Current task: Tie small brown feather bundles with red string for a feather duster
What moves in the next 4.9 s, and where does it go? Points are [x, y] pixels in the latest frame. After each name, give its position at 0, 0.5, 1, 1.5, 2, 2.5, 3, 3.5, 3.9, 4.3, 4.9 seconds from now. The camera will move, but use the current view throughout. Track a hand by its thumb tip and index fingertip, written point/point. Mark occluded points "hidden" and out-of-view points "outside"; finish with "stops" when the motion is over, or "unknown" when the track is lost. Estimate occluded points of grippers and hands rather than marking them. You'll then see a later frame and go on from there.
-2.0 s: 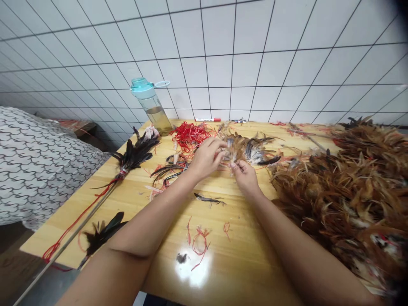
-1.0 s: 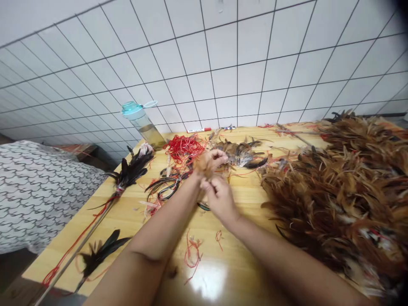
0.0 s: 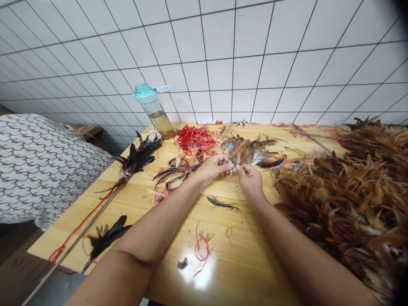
left hand: [238, 166]/[228, 167] [237, 167]/[230, 168] [240, 174]/[237, 168] [235, 166]/[233, 161] [233, 169]/[232, 164] [234, 166]/[228, 160] [237, 170]/[229, 170] [233, 171]/[229, 172] [229, 161]/[224, 165] [232, 163]/[228, 167] [236, 168]/[231, 168]
right hand: [237, 165]/[237, 173] [237, 166]/[238, 174] [237, 165]/[238, 171] [238, 164]/[237, 170] [233, 170]/[234, 176] [233, 169]/[236, 176] [233, 171]/[233, 177] [228, 172]/[226, 177] [228, 171]/[228, 172] stops

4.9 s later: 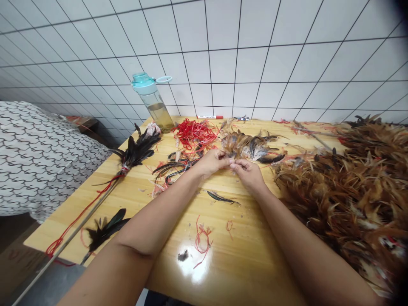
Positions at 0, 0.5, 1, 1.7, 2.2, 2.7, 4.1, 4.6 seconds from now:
small brown feather bundle: [233, 148] [233, 149] [253, 146] [252, 144] [252, 144] [251, 145] [250, 147] [249, 147]
left hand: [238, 162]/[233, 163] [238, 166]/[235, 163] [224, 146]/[224, 146] [229, 142]/[225, 145] [249, 150]/[240, 154] [252, 159]/[241, 158] [243, 159]/[243, 161] [244, 161]/[244, 158]
right hand: [231, 165]/[230, 166] [231, 166]/[234, 171] [249, 153]/[250, 159] [250, 152]/[248, 158] [250, 152]/[248, 158] [251, 155]/[249, 162] [251, 160]/[248, 166] [252, 160]/[249, 166]

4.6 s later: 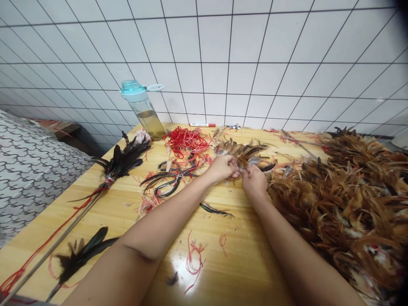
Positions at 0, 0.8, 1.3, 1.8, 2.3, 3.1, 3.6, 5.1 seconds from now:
small brown feather bundle: [241, 156] [242, 156] [237, 153] [238, 154] [230, 159] [228, 158] [248, 153] [248, 153]
dark-tipped brown feather: hidden hidden hidden [239, 146] [230, 146] [212, 136] [195, 129] hidden
left hand: [237, 171]/[237, 168] [246, 168]/[238, 169] [240, 162]/[236, 167] [241, 166]/[237, 170] [229, 145]/[231, 147] [212, 131]/[210, 135] [193, 123]/[192, 130] [212, 152]/[217, 153]
right hand: [244, 169]/[241, 175] [243, 170]/[240, 173] [239, 169]/[235, 169] [239, 169]/[236, 174] [233, 172]/[232, 179] [231, 173]/[232, 179] [244, 161]/[244, 167] [244, 162]/[243, 168]

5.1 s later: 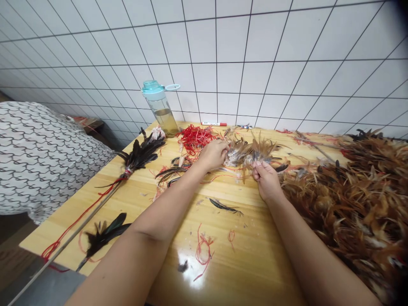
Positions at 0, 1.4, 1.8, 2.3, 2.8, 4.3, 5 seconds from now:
small brown feather bundle: [260, 152] [257, 152] [255, 151] [254, 154] hidden [240, 157] [243, 156]
left hand: [223, 150]/[228, 151] [226, 149]/[224, 150] [221, 149]/[222, 152] [214, 155]/[214, 153] [219, 163]/[215, 164] [236, 167]/[233, 169] [229, 161]/[230, 158]

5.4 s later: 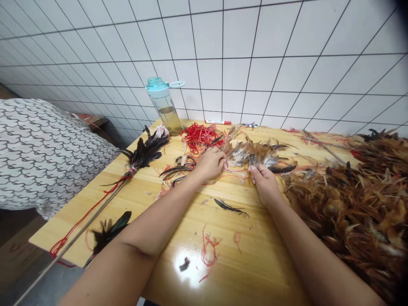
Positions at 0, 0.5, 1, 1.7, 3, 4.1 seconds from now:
loose tuft of tan feathers: [226, 149] [228, 149] [227, 150] [224, 140] [205, 124] [193, 129]
left hand: [224, 159]/[226, 162] [226, 161]/[223, 162] [223, 160]/[221, 159] [214, 152]/[213, 155] [210, 137]/[201, 141] [208, 137]/[202, 142]

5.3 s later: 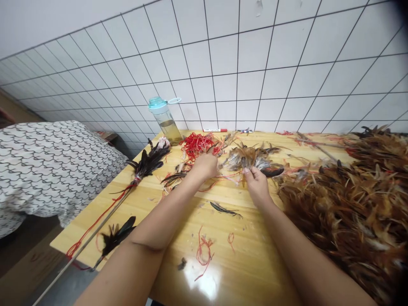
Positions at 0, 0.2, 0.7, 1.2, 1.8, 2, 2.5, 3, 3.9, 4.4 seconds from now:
small brown feather bundle: [247, 158] [247, 158] [245, 158] [242, 158] [240, 159] [239, 159] [240, 162] [238, 159] [246, 159] [244, 158]
left hand: [217, 170]/[214, 169] [215, 169]/[213, 170] [222, 156]/[219, 157] [241, 168]/[234, 170] [241, 170]/[234, 169] [240, 171]/[234, 171] [240, 174]/[236, 175] [241, 173]/[237, 171] [218, 165]/[215, 167] [218, 166]/[217, 168]
right hand: [245, 169]/[244, 175] [245, 169]/[243, 175] [243, 170]/[242, 177] [240, 171]/[241, 179] [237, 173]/[239, 179] [236, 175]/[235, 180] [235, 176]/[233, 182] [235, 175]/[238, 180] [243, 169]/[243, 176] [242, 170]/[242, 177]

